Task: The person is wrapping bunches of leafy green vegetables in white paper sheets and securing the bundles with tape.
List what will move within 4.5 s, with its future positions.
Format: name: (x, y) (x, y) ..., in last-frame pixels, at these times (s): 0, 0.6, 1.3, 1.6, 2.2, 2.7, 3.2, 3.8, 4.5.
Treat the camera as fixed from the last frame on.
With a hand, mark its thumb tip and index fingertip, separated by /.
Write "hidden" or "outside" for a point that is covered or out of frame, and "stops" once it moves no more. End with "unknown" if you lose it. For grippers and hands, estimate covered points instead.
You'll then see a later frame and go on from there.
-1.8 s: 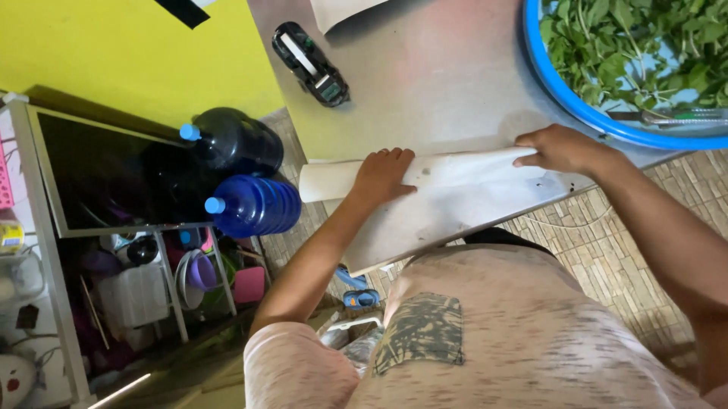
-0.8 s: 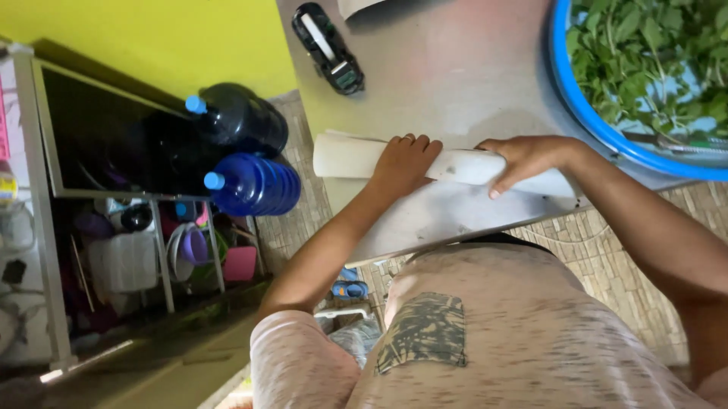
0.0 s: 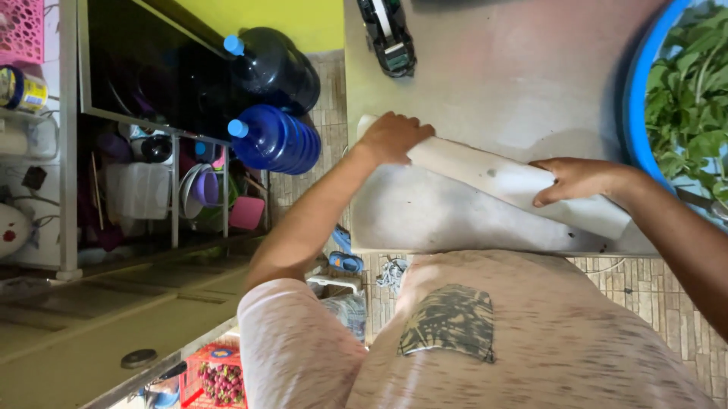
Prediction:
white paper-wrapped vegetable bundle: (491, 176) (501, 178) (477, 192) (474, 189) (467, 184) (456, 181) (436, 178) (445, 163) (446, 161)
left hand: (408, 158)/(428, 139) (326, 107)/(339, 120) (373, 137)/(383, 116) (373, 128)/(370, 93) (354, 104)/(361, 96) (340, 79)/(358, 89) (363, 97)/(371, 75) (331, 108)/(345, 116) (347, 74)/(358, 93)
right hand: (537, 204)/(523, 184) (544, 211)/(528, 188) (526, 234)/(505, 206) (522, 233)/(500, 208) (511, 228)/(494, 209) (492, 226)/(483, 213) (474, 227)/(461, 212) (519, 194)/(518, 185) (524, 214)/(507, 201)

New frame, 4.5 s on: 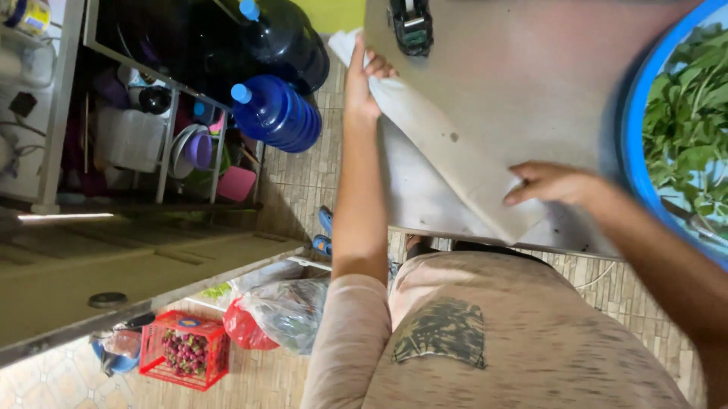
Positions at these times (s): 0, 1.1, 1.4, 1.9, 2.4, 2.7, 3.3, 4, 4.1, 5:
white paper-wrapped vegetable bundle: (444, 143) (491, 143) (476, 172) (486, 150) (465, 154) (459, 157) (458, 148) (443, 138) (439, 134) (453, 151)
left hand: (361, 40)/(369, 61) (470, 180)/(475, 150) (427, 199)/(448, 180) (464, 180)/(471, 122) (502, 158)/(519, 132) (507, 170)/(528, 119) (505, 143)/(513, 134) (503, 122)/(509, 128) (501, 120)/(506, 127) (438, 60)/(424, 51)
right hand: (510, 205)/(496, 193) (457, 208)/(447, 195) (572, 145)/(556, 134) (565, 117)/(560, 122) (575, 118)/(574, 124) (574, 119)/(570, 127) (585, 110)/(567, 123) (578, 80)/(561, 102) (573, 81)/(559, 103) (478, 14)/(480, 10)

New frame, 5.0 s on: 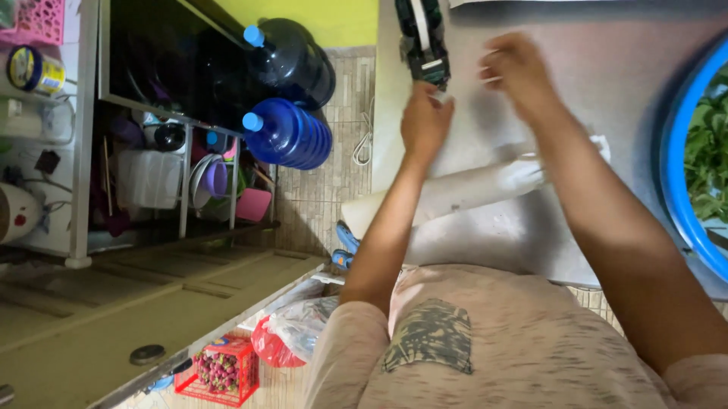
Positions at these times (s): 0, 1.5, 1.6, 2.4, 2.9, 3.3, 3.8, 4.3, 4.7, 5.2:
white paper-wrapped vegetable bundle: (478, 186) (478, 186) (478, 186) (478, 186) (478, 186) (478, 186) (474, 189) (463, 188) (484, 185) (504, 194)
strip of clear tape: hidden (450, 152) (452, 152) (539, 181) (560, 201) (560, 208) (559, 215) (561, 226) (557, 225) (551, 214)
left hand: (455, 100)/(439, 91) (423, 72)/(435, 76) (436, 67)/(438, 72) (513, 102)/(510, 85) (531, 129)/(534, 129) (525, 140)/(527, 139) (541, 175)/(521, 138) (520, 187)/(518, 158) (535, 189)/(539, 156) (552, 204)/(557, 160)
right hand: (494, 52)/(496, 47) (472, 209)/(463, 215) (472, 210)/(463, 216) (566, 252)/(555, 265) (594, 275)/(581, 286) (587, 273)/(577, 282) (585, 272)/(576, 280) (578, 272)/(570, 277) (572, 264)/(567, 270) (564, 239)/(558, 244)

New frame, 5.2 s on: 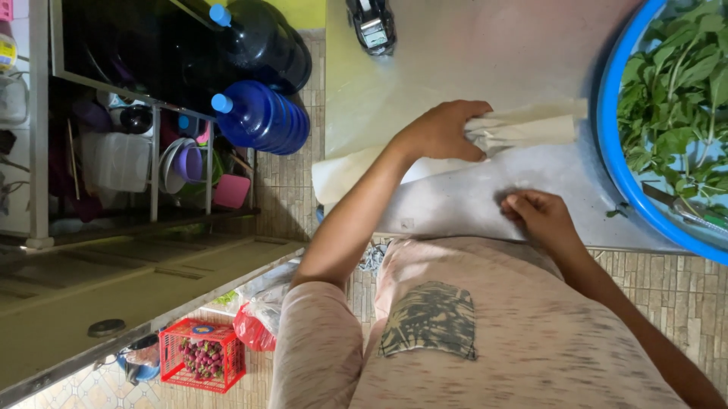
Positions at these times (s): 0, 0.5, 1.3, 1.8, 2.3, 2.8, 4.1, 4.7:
white paper-wrapped vegetable bundle: (446, 151) (454, 171) (461, 169) (453, 148) (449, 131) (446, 127) (456, 132) (458, 131)
strip of clear tape: (497, 174) (504, 142) (500, 121) (486, 146) (487, 135) hidden hidden hidden
left hand: (484, 154)/(491, 113) (486, 189)/(501, 152) (492, 184)/(501, 137) (491, 149)/(494, 105) (479, 138)/(486, 90) (482, 128)/(483, 78) (484, 143)/(502, 98) (488, 144)/(511, 92)
right hand: (509, 197)/(505, 204) (524, 112)/(523, 122) (520, 88)/(504, 87) (485, 174)/(506, 189) (484, 175)/(477, 159) (525, 130)/(509, 129) (510, 126)/(511, 116) (517, 120)/(522, 113)

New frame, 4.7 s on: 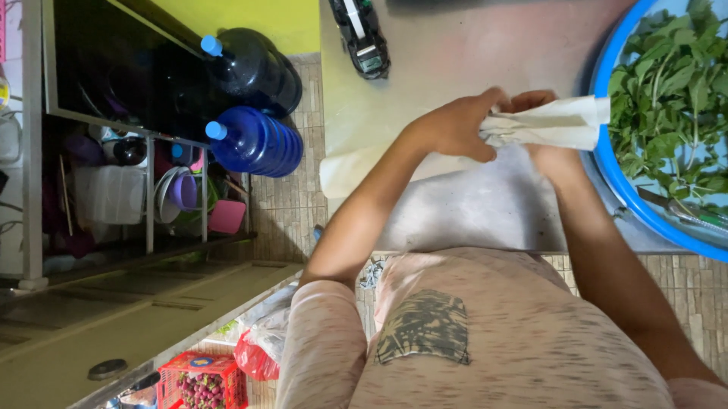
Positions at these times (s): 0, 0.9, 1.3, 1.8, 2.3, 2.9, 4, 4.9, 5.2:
white paper-wrapped vegetable bundle: (460, 148) (458, 109) (457, 107) (464, 112) (458, 117) (456, 117) (474, 137) (482, 139) (483, 134)
left hand: (493, 159)/(510, 109) (399, 162)/(400, 137) (427, 168)/(402, 136) (421, 180)/(410, 140) (416, 197)/(407, 168) (397, 168)/(390, 153) (419, 210)/(408, 184) (432, 181)/(432, 137) (443, 139)/(434, 144)
right hand: (516, 135)/(519, 127) (508, 94)/(491, 101) (437, 166)/(425, 167) (431, 161)/(431, 166) (420, 156)/(422, 165) (442, 157)/(435, 167) (487, 133)/(470, 126) (495, 152)/(499, 129) (469, 130)/(464, 112)

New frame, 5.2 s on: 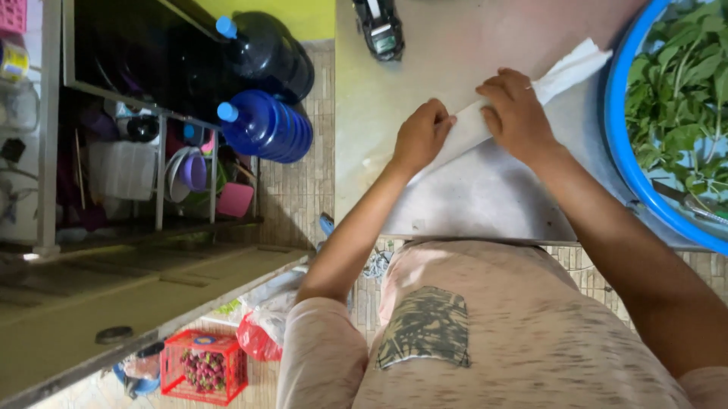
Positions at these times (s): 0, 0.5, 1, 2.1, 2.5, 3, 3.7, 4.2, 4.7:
white paper-wrapped vegetable bundle: (496, 116) (483, 121) stops
strip of clear tape: hidden hidden hidden hidden (376, 36) (381, 99) (399, 102) (399, 105) (405, 107)
left hand: (454, 121)/(445, 125) (447, 189)/(437, 134) (420, 173)/(410, 150) (386, 47)/(381, 32) (382, 46)/(377, 33) (380, 46)/(375, 33) (384, 38)/(388, 41) (382, 43)/(384, 47) (392, 36)/(390, 42)
right hand: (482, 111)/(477, 93) (446, 153)/(444, 124) (454, 160)/(445, 123) (394, 13)/(397, 29) (380, 37)/(375, 51) (405, 152)/(397, 164) (410, 155)/(403, 166) (418, 157)/(411, 165) (422, 158)/(415, 169)

